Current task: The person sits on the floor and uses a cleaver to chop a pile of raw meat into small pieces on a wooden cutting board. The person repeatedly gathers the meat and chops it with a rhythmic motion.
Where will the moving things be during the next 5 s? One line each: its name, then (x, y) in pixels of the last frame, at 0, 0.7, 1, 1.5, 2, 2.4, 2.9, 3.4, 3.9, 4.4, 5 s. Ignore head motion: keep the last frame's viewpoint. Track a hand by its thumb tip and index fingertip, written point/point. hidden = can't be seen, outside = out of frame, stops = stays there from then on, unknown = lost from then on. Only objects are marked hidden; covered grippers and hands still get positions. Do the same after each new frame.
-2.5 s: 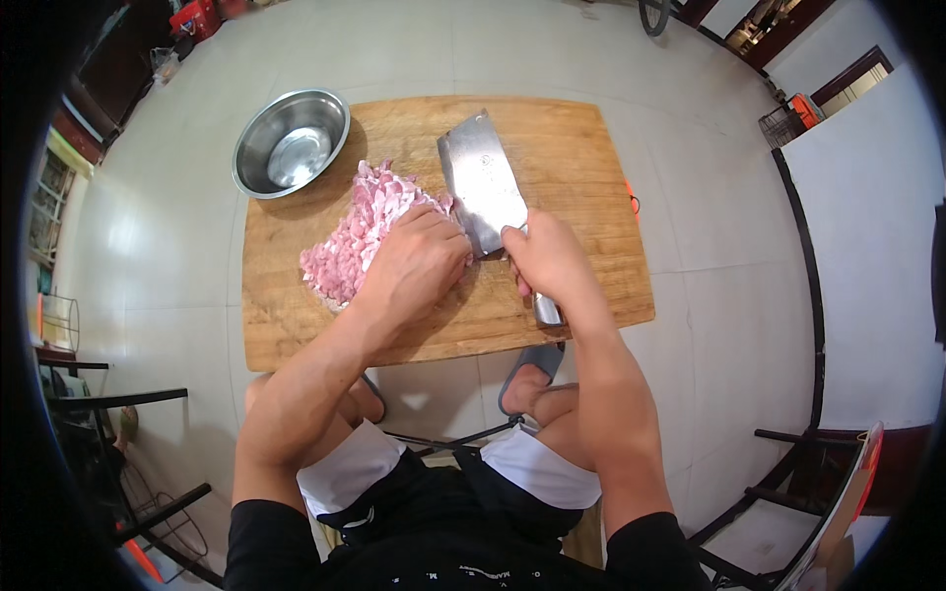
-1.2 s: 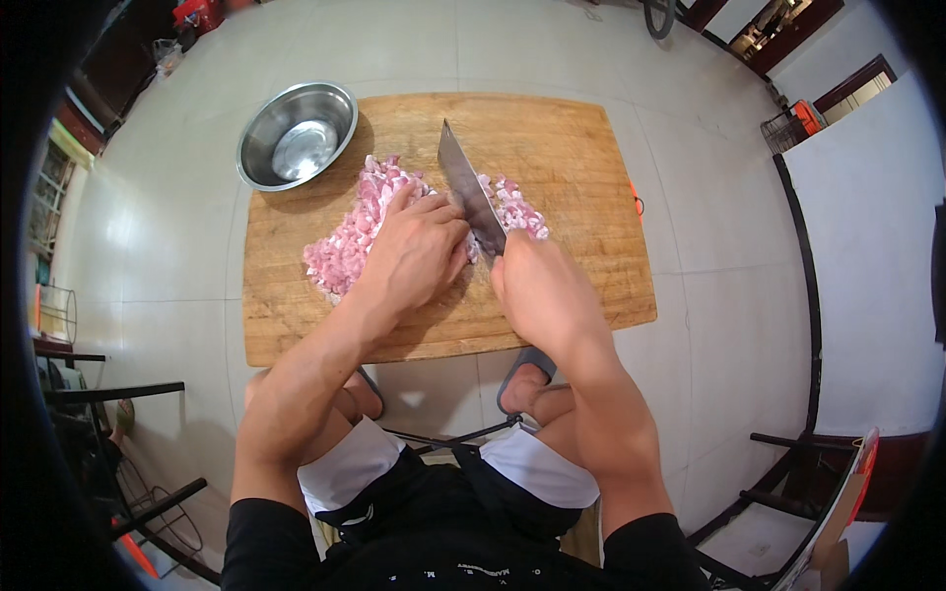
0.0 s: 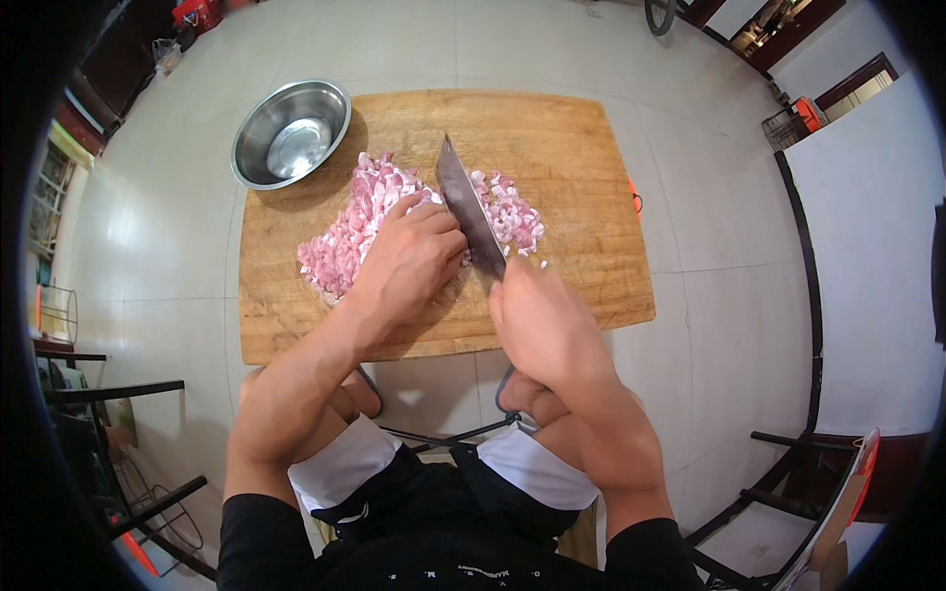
steel cleaver: (476, 228) (508, 198) (501, 227) (470, 232) (489, 201) (525, 210) (532, 207) (527, 243) (552, 243) (528, 267) (544, 233)
left hand: (455, 265)/(457, 250) (456, 259)/(459, 226) (458, 272)/(461, 239) (456, 261)/(451, 258) (456, 272)/(457, 260) (454, 243)/(447, 192) (467, 199)/(471, 176) (439, 188)/(438, 185) (435, 203)/(453, 189) (439, 196)/(458, 179) (456, 209)/(452, 200)
right hand: (501, 295)/(516, 296) (520, 228)/(529, 243) (524, 281)/(544, 285) (504, 309)/(516, 305) (504, 229)/(510, 242) (541, 244)/(555, 263) (544, 254)/(560, 265) (553, 292)/(567, 300) (577, 288)/(588, 295) (565, 313)/(580, 323) (567, 281)/(582, 292)

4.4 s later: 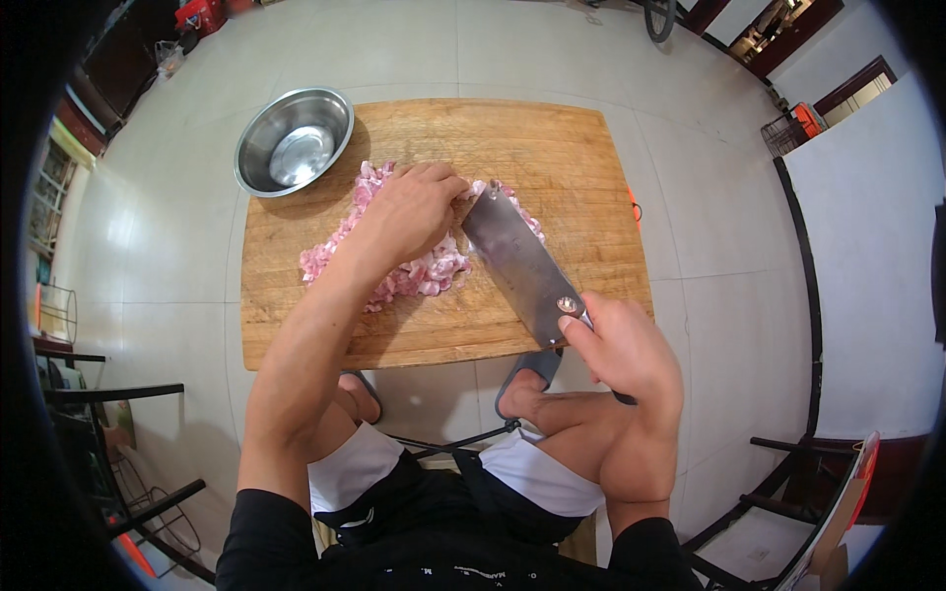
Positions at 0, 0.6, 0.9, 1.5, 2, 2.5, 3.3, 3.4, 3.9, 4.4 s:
steel cleaver: (529, 276) (545, 243) (529, 248) (529, 248) (521, 262) (498, 234) (533, 230) (537, 231) (527, 239) (514, 269)
left hand: (441, 205)/(460, 188) (458, 217)/(454, 209) (465, 226)/(462, 223) (471, 233)/(467, 225) (469, 232)/(463, 229) (468, 246)/(466, 245) (475, 234)/(467, 209) (476, 233)/(469, 209) (470, 231)/(463, 223) (469, 243)/(457, 243)
right hand: (565, 322)/(581, 331) (568, 290)/(583, 301) (555, 297)/(574, 306) (553, 295)/(570, 304) (548, 311)/(565, 323) (523, 290)/(543, 298) (549, 282)/(570, 299) (553, 280)/(571, 298) (547, 286)/(567, 299) (543, 320)/(562, 336)

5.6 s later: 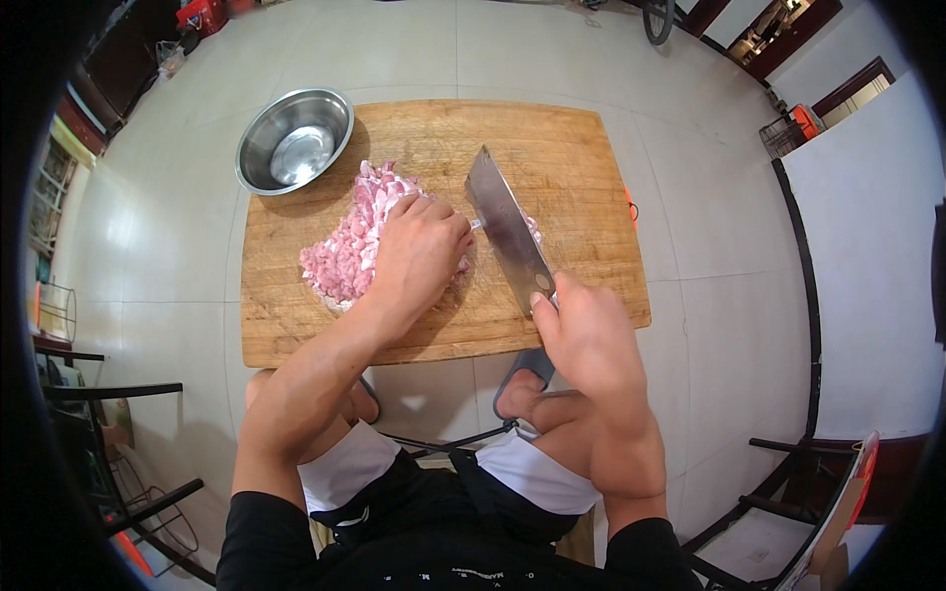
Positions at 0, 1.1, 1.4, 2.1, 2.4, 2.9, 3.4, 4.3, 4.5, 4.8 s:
steel cleaver: (517, 247) (522, 223) (507, 252) (482, 238) (498, 213) (511, 234) (488, 259) (511, 231) (492, 255) (491, 257)
left hand: (465, 237)/(459, 233) (465, 234)/(456, 238) (460, 246)/(456, 244) (458, 254)/(454, 249) (463, 266)/(461, 257) (459, 269)/(456, 258) (459, 264)/(457, 258) (456, 248)/(456, 225) (452, 255)/(449, 237) (450, 251)/(445, 230)
right hand: (539, 294)/(557, 305) (538, 265)/(556, 278) (533, 301)/(550, 309) (503, 298)/(520, 301) (510, 241)/(514, 251) (530, 284)/(547, 295) (513, 317)/(529, 323) (527, 274)/(543, 284) (516, 299)/(534, 307) (515, 308)/(535, 317)

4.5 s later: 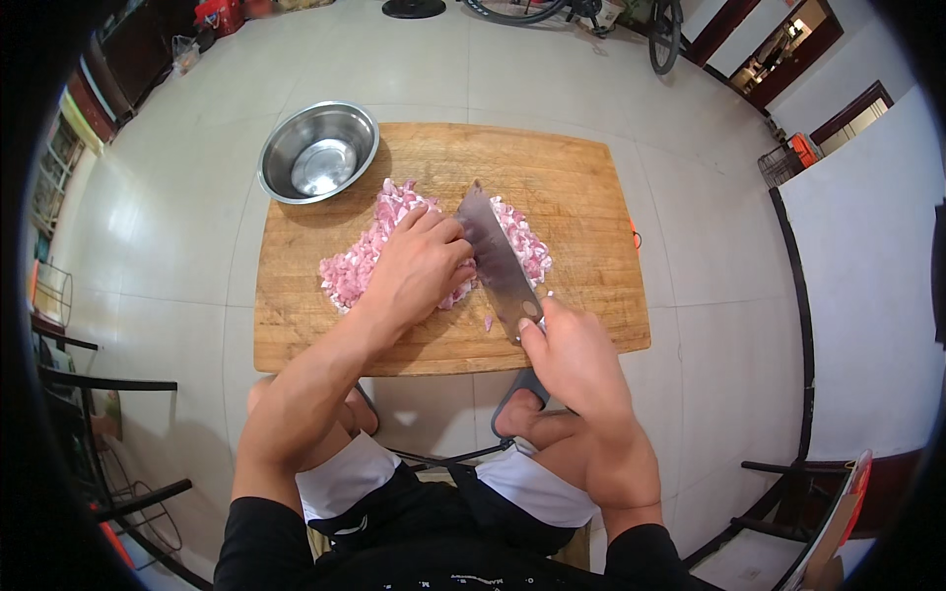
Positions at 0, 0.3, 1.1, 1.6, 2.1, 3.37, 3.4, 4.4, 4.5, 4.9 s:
steel cleaver: (506, 276) (505, 278) (481, 233) (537, 234) (544, 236) (497, 239) (499, 238) (508, 266) (516, 264) (503, 277)
left hand: (465, 275)/(464, 257) (464, 271)/(460, 250) (456, 272)/(455, 255) (466, 266)/(471, 215) (485, 247)/(492, 212) (465, 272)/(471, 263) (466, 272)/(471, 263) (463, 275)/(460, 239) (464, 282)/(464, 249) (468, 284)/(467, 267)
right hand: (527, 319)/(543, 327) (526, 327)/(544, 336) (498, 271)/(512, 276) (548, 259)/(548, 273) (550, 276)/(565, 295) (514, 272)/(527, 284) (515, 269)/(528, 282) (527, 313)/(544, 325) (532, 311)/(549, 323) (524, 324)/(540, 338)

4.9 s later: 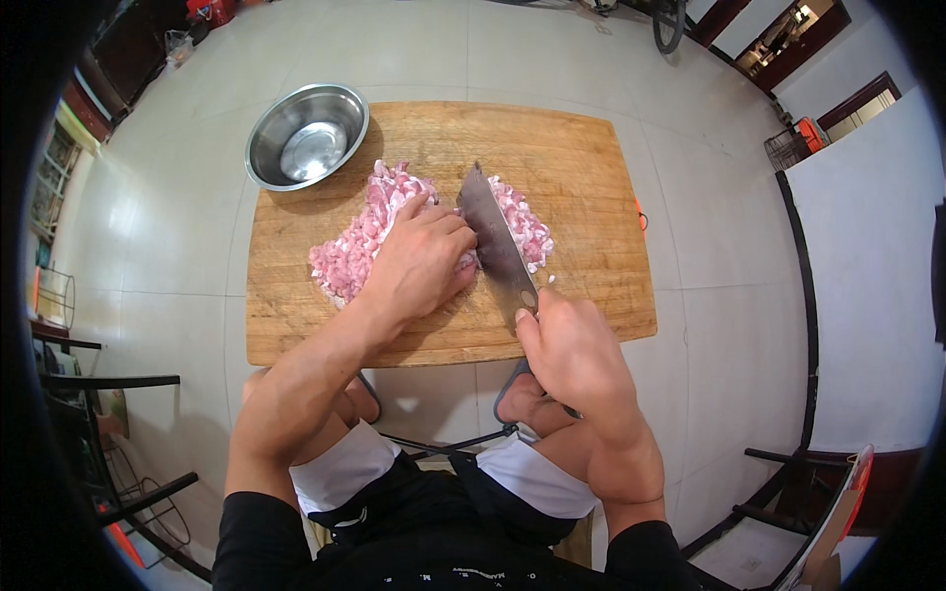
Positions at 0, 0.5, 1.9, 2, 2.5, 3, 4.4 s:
steel cleaver: (503, 262) (486, 218) (499, 264) (493, 260) (482, 220) (505, 243) (544, 210)
left hand: (466, 268)/(465, 250) (464, 267)/(465, 258) (462, 266)/(461, 240) (461, 269)/(463, 244) (462, 271)/(459, 251) (471, 245)/(463, 235) (468, 244)/(467, 214)
right hand: (525, 311)/(541, 326) (500, 268)/(512, 273) (523, 313)/(539, 326) (517, 317)/(530, 328) (498, 271)/(511, 276) (522, 283)/(537, 295) (556, 246)/(564, 271)

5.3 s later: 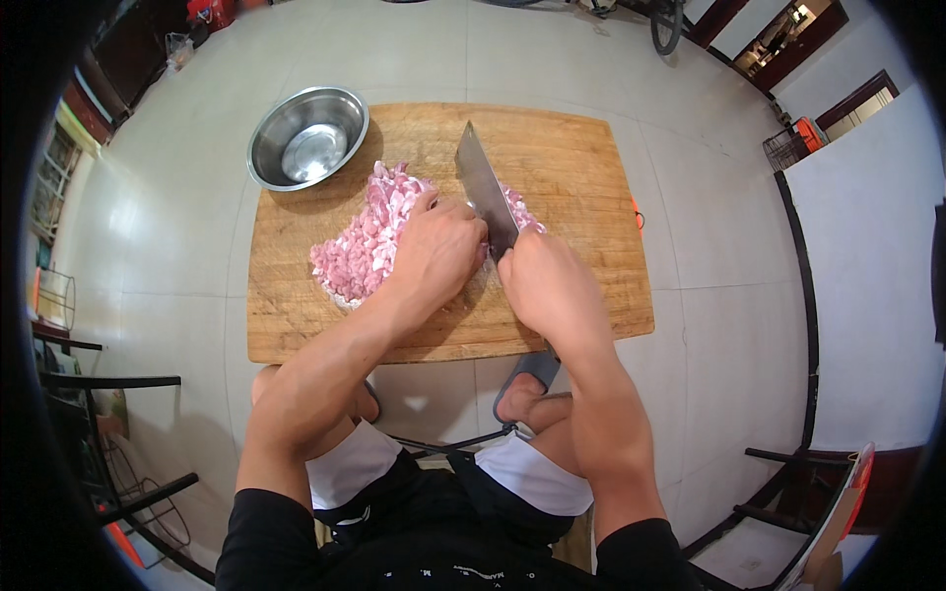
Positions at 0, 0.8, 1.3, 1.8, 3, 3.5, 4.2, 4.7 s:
steel cleaver: (492, 208) (504, 252) (481, 227) (527, 213) (475, 206) (512, 214) (504, 243) (482, 199)
left hand: (473, 247)/(471, 242) (454, 274)/(462, 246) (457, 277)/(462, 259) (436, 280)/(459, 237) (456, 272)/(463, 253) (452, 277)/(459, 260) (468, 255)/(464, 233) (471, 271)/(474, 253)
right hand: (511, 255)/(527, 265) (533, 300)/(548, 311) (507, 288)/(515, 286) (539, 241)/(546, 259) (499, 253)/(511, 253) (530, 237)/(531, 252) (528, 289)/(543, 299) (505, 247)/(518, 252)

